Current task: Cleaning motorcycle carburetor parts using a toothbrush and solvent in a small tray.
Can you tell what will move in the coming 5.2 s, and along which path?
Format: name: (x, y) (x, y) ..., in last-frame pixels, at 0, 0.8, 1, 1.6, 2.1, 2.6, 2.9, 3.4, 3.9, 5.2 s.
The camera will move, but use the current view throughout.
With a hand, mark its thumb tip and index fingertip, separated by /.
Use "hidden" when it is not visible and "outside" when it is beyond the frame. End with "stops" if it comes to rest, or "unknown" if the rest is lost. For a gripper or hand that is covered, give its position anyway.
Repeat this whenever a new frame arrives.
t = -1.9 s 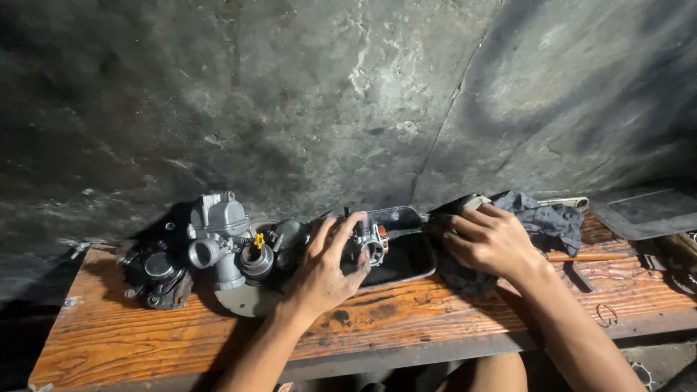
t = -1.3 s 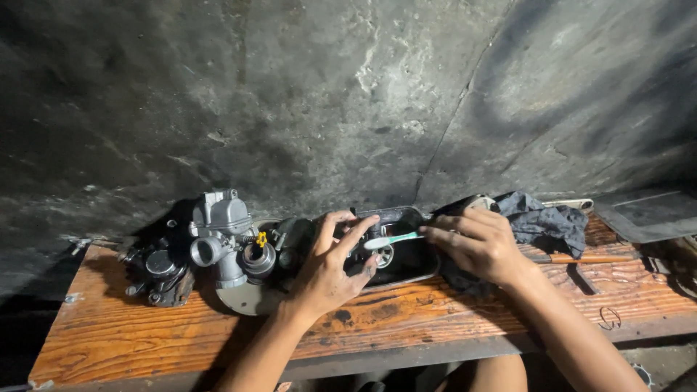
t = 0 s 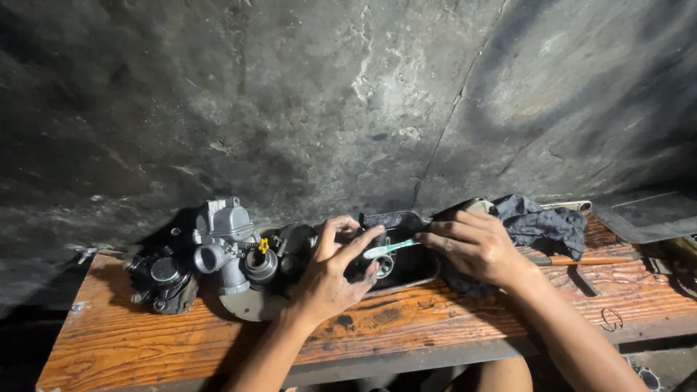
right hand: (434, 242)/(425, 240) (439, 243)/(421, 237) (446, 237)/(429, 233) (431, 243)/(417, 238) (431, 242)/(419, 233) (446, 241)/(420, 231) (448, 237)/(424, 224) (445, 236)/(423, 226) (446, 241)/(421, 231) (461, 229)/(427, 220)

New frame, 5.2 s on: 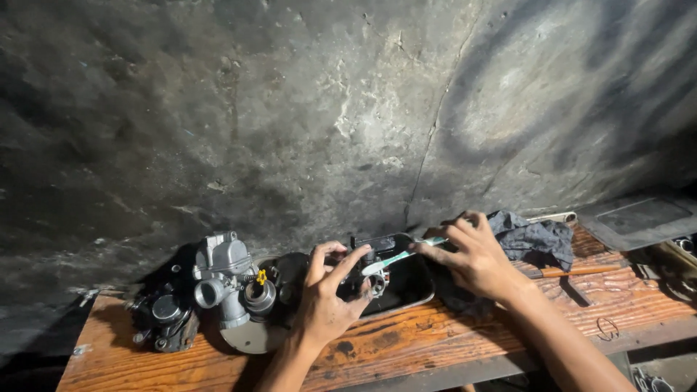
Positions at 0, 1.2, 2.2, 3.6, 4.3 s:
right hand: (452, 247)/(418, 241) (451, 241)/(417, 243) (433, 250)/(407, 247) (441, 245)/(414, 244) (453, 245)/(423, 241)

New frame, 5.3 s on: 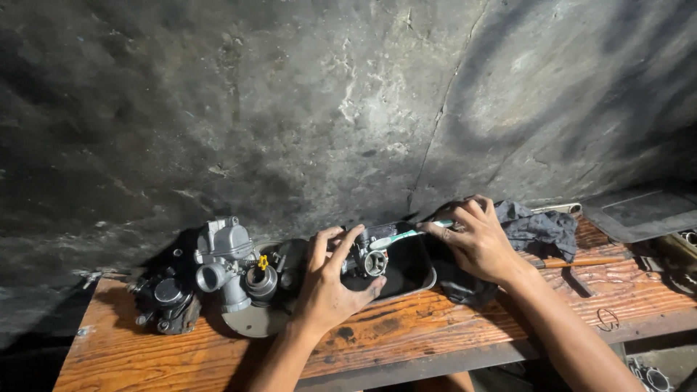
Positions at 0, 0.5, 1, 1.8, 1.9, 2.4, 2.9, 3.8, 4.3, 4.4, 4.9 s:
green and white toothbrush: (415, 232) (409, 247) (411, 249) (408, 248) (408, 252) stops
left hand: (382, 280)/(362, 229) (379, 277)/(346, 233) (376, 275)/(344, 241) (374, 274)/(357, 242) stops
right hand: (449, 231)/(424, 224) (446, 240)/(416, 237) (448, 245)/(419, 239) (453, 240)/(416, 239) (445, 255)/(417, 243) (439, 259)/(418, 247) (449, 249)/(423, 246) (440, 248)/(420, 244) (437, 248)/(423, 241) (435, 247)/(420, 243) (441, 245)/(423, 244)

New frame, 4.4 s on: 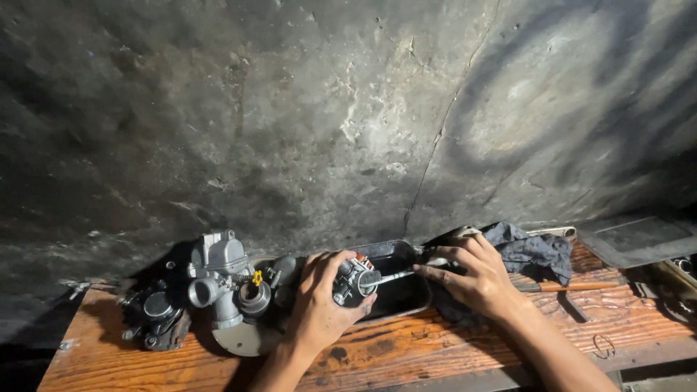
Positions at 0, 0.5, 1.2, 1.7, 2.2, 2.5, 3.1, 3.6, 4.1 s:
right hand: (432, 268)/(417, 264) (438, 266)/(420, 265) (435, 278)/(421, 267) (430, 281)/(422, 268) (438, 277)/(432, 274) (432, 281)/(423, 268) (431, 273)/(435, 272) (433, 281)/(432, 271) (428, 282)/(423, 269)

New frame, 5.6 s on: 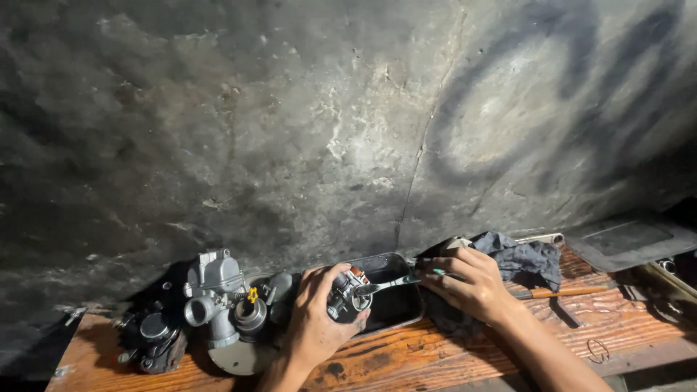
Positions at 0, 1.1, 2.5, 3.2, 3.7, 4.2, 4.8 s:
right hand: (421, 281)/(422, 275) (416, 291)/(420, 281) (413, 290)/(418, 274) (413, 290)/(416, 280) (413, 292)/(416, 281) (412, 289)/(414, 278) (415, 288)/(433, 291)

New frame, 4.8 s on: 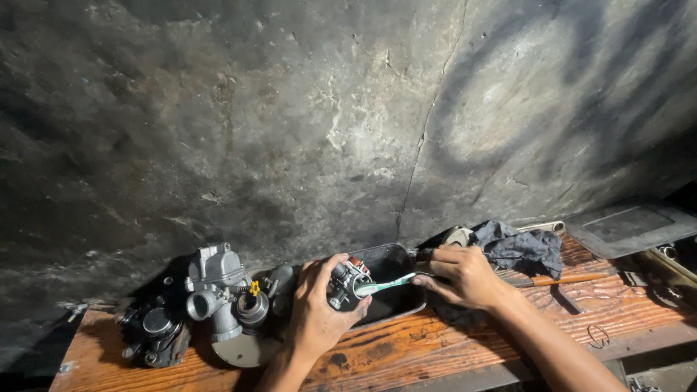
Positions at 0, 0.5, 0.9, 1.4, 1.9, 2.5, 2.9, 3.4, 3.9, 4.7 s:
right hand: (416, 278)/(433, 281) (414, 280)/(438, 282) (413, 279)/(435, 280) (411, 280)/(414, 273) (414, 285)/(428, 282) (417, 275)/(422, 272) (418, 279)/(421, 270) (419, 277)/(427, 273) (410, 282)/(410, 271) (413, 279)/(413, 265)

